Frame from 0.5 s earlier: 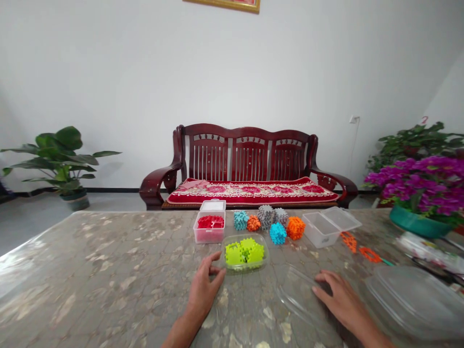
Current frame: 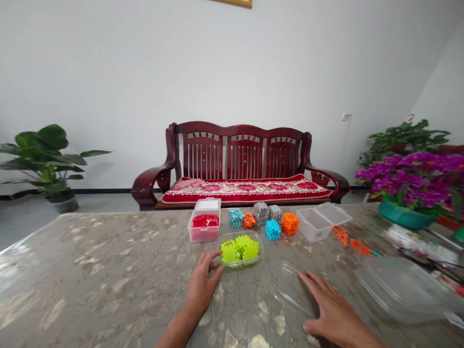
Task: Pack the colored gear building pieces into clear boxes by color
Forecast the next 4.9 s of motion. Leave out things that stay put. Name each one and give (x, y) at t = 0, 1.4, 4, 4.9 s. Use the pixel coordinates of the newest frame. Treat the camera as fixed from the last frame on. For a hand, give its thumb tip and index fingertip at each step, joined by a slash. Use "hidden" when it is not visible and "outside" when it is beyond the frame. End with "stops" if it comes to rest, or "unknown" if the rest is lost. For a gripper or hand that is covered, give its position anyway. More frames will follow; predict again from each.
clear box of lime green gear pieces: (240, 250) (235, 267) (175, 229) (174, 255)
small clear plastic lid: (296, 289) (297, 271) hidden hidden
left hand: (222, 267)/(222, 256) (210, 279)/(210, 272) (166, 240)/(159, 228) (155, 270)/(152, 270)
right hand: (315, 326)/(299, 275) (307, 291)/(304, 262) unknown

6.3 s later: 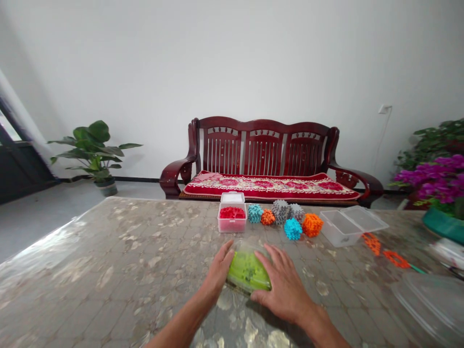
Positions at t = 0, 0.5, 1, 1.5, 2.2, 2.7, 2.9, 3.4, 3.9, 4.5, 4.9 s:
clear box of lime green gear pieces: (249, 272) (250, 274) (256, 278) (254, 280) (257, 277) (250, 275) (250, 273) (250, 275) (252, 277) (312, 264) (326, 272)
small clear plastic lid: (252, 265) (252, 266) (261, 270) (260, 264) (259, 270) (252, 268) (251, 266) (251, 268) (253, 269) (314, 259) (329, 267)
left hand: (234, 250)/(234, 242) (236, 249)/(238, 243) (237, 247)/(241, 245) (230, 242)/(238, 239) (236, 260)/(241, 241) (234, 262)/(244, 241) (234, 260)/(243, 242) (238, 257)/(243, 243) (242, 256)/(243, 241) (218, 208)/(218, 205) (223, 196)/(221, 195)
right hand: (255, 298)/(255, 254) (253, 295)/(253, 255) (280, 257)/(282, 243) (284, 282)/(273, 277) (277, 296)/(270, 274) (250, 291)/(258, 254) (248, 291)/(257, 254) (249, 293)/(256, 256) (254, 300)/(255, 257) (309, 280)/(305, 250) (283, 283)/(277, 269)

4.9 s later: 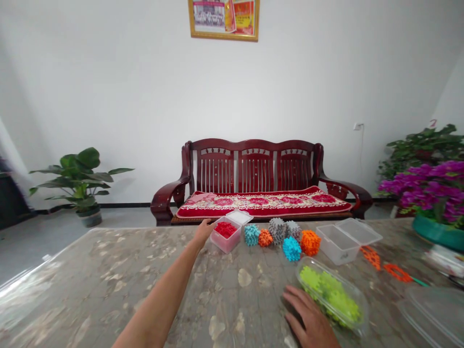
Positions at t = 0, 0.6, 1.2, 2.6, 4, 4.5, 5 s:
clear box of lime green gear pieces: (331, 296) (331, 296) (331, 296) (349, 275) (382, 276) (373, 277) (373, 277)
small clear plastic lid: (333, 290) (333, 290) (333, 290) (350, 268) (384, 270) (375, 271) (375, 271)
hinged box of red gear pieces: (227, 234) (235, 274) (238, 285) (216, 265) (216, 238) stops
clear plastic tub: (439, 319) (439, 319) (439, 319) (439, 319) (439, 319) (420, 317) (404, 316)
clear plastic tub lid: (442, 309) (442, 309) (442, 309) (442, 309) (442, 309) (421, 307) (402, 306)
left hand: (218, 219)/(215, 217) (221, 268)/(223, 262) (232, 254)/(235, 258) (204, 249)/(202, 250) (197, 242)/(199, 241) (221, 277)/(218, 270) (283, 312)/(281, 302)
right hand: (287, 315)/(280, 297) (290, 311)/(281, 305) (291, 313)/(282, 307) (331, 283)/(321, 269) (349, 260)/(346, 240) unknown

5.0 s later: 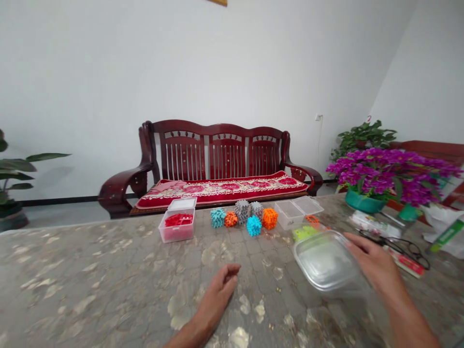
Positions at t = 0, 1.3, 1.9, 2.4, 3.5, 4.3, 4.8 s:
clear plastic tub: (328, 263) (213, 296) (210, 295) (209, 301) (211, 280) (198, 267) (202, 266)
clear plastic tub lid: (328, 256) (212, 288) (209, 287) (207, 282) (329, 269) stops
left hand: (239, 279)/(240, 272) (204, 337)/(214, 276) (210, 330)/(214, 279) (197, 298)/(196, 255) (193, 308)/(204, 258) (188, 289)/(190, 256) (186, 292)/(191, 257)
right hand: (347, 241)/(342, 235) (233, 315)/(226, 302) (226, 308)/(221, 308) (223, 286)/(220, 288) (342, 295)/(341, 281) (251, 231)/(259, 215) (252, 231)/(259, 217)

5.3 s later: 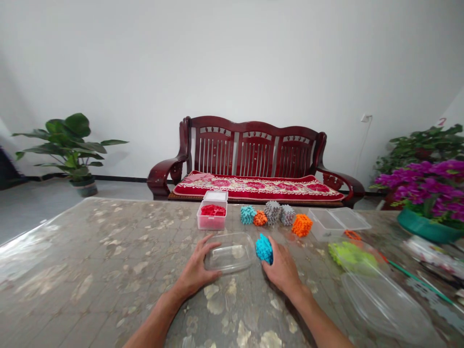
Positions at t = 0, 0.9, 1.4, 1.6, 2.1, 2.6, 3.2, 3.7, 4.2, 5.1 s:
clear plastic tub: (230, 254) (226, 256) (227, 262) (227, 263) (225, 263) (225, 263) (226, 267) (230, 275) (238, 276) (233, 271)
bright blue gear cube: (264, 248) (263, 255) (261, 256) (261, 255) (263, 256) (262, 257) (265, 255) (277, 254) (261, 255) (263, 254)
blue square gear piece: hidden hidden hidden hidden hidden hidden hidden (225, 266) (216, 271) (216, 271)
left hand: (215, 271)/(219, 246) (215, 274)/(217, 250) (216, 289)/(216, 243) (216, 294)/(215, 241) (215, 282)/(214, 242) (214, 283)/(214, 243) (217, 287)/(216, 243) (225, 299)/(222, 244) (224, 298)/(222, 244) (221, 293)/(220, 243)
right hand: (267, 259)/(268, 236) (273, 254)/(269, 242) (275, 252)/(275, 239) (263, 255)/(266, 236) (274, 251)/(278, 234) (280, 253)/(281, 238) (268, 255)/(270, 236) (239, 277)/(229, 251) (265, 249)/(263, 237) (258, 259)/(253, 237)

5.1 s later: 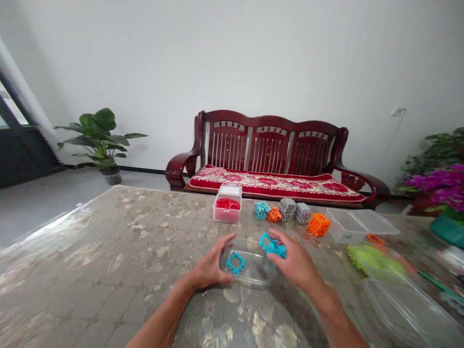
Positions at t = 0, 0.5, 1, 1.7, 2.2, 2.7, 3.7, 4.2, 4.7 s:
bright blue gear cube: (278, 249) (292, 251) (276, 252) stops
blue square gear piece: (267, 242) (239, 263) stops
blue square gear piece: hidden hidden hidden (263, 251) (249, 259) stops
blue square gear piece: hidden hidden hidden hidden hidden hidden (261, 251) (257, 265) (257, 265)
right hand: (273, 254)/(268, 232) (253, 265)/(243, 246) (281, 253)/(278, 235) (272, 260)/(262, 240) (270, 251)/(260, 239) (280, 258)/(277, 240) (272, 262)/(261, 242) (285, 252)/(277, 238) (282, 258)/(276, 240)

